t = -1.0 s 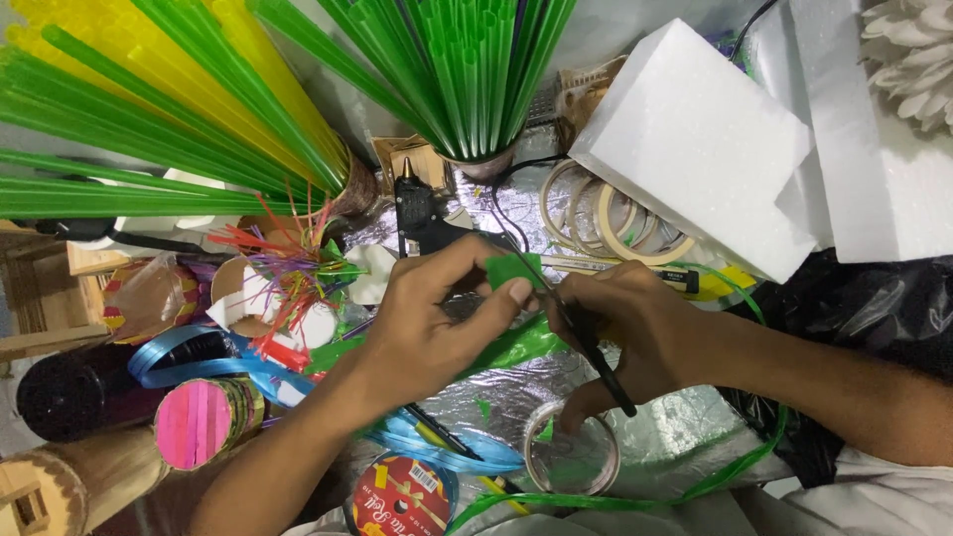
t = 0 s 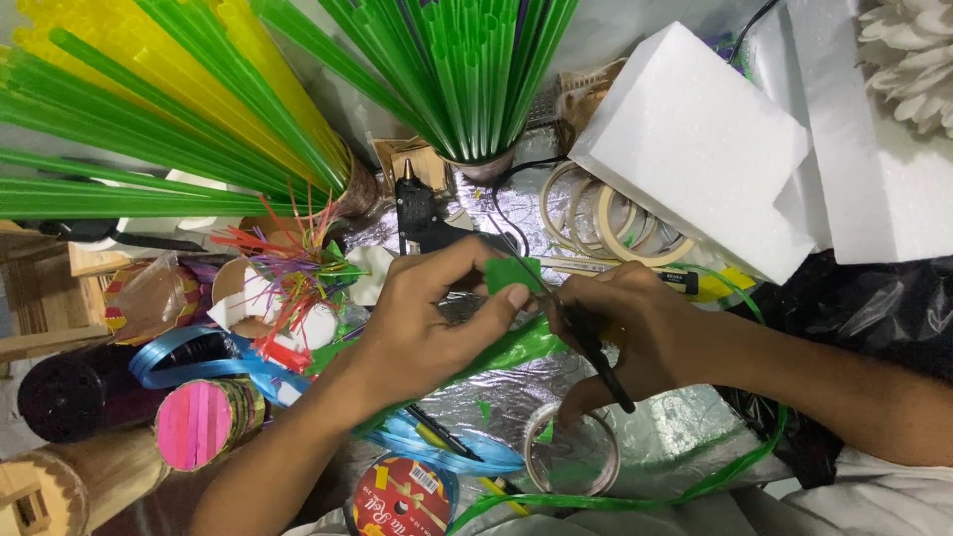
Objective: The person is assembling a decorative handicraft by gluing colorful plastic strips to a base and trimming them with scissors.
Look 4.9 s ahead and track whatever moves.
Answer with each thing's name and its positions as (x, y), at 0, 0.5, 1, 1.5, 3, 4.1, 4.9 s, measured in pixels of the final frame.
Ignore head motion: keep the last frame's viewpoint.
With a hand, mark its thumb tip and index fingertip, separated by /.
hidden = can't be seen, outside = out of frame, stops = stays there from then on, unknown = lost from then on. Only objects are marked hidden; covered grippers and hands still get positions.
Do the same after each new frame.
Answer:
left hand: (520, 289)/(505, 300) (512, 283)/(498, 293) (518, 281)/(514, 288) (510, 278)/(512, 281) (513, 277)/(509, 285) stops

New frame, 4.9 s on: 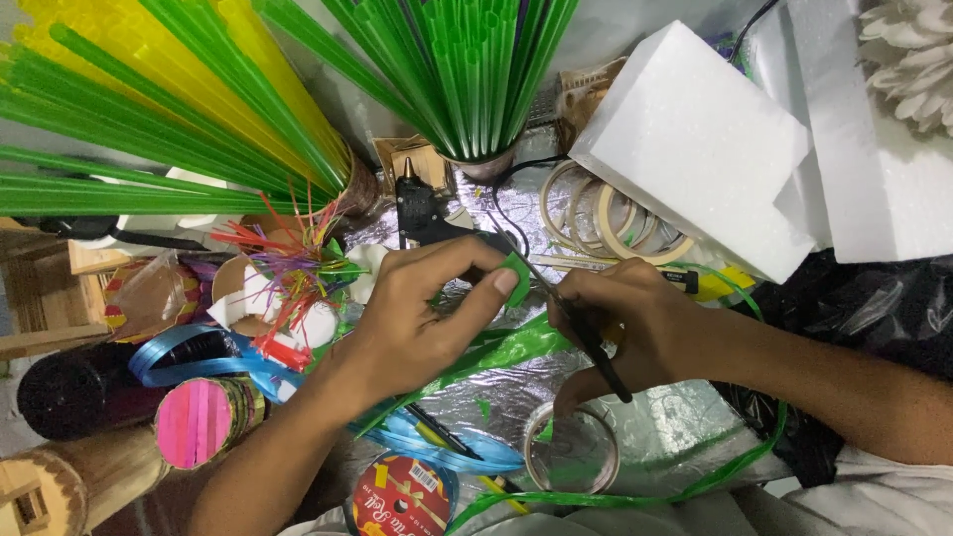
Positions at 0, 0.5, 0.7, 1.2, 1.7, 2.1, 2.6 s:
small green plastic piece: (517, 275) (524, 281) (528, 283) (521, 281) (529, 286) stops
left hand: (510, 274)/(506, 289) (519, 279)/(514, 291) (522, 283)/(516, 294) (515, 280)/(514, 290) (523, 283)/(518, 294) stops
right hand: (564, 419)/(565, 333) (571, 428)/(572, 342) (570, 427)/(568, 340) (579, 428)/(571, 341) (580, 436)/(579, 349) stops

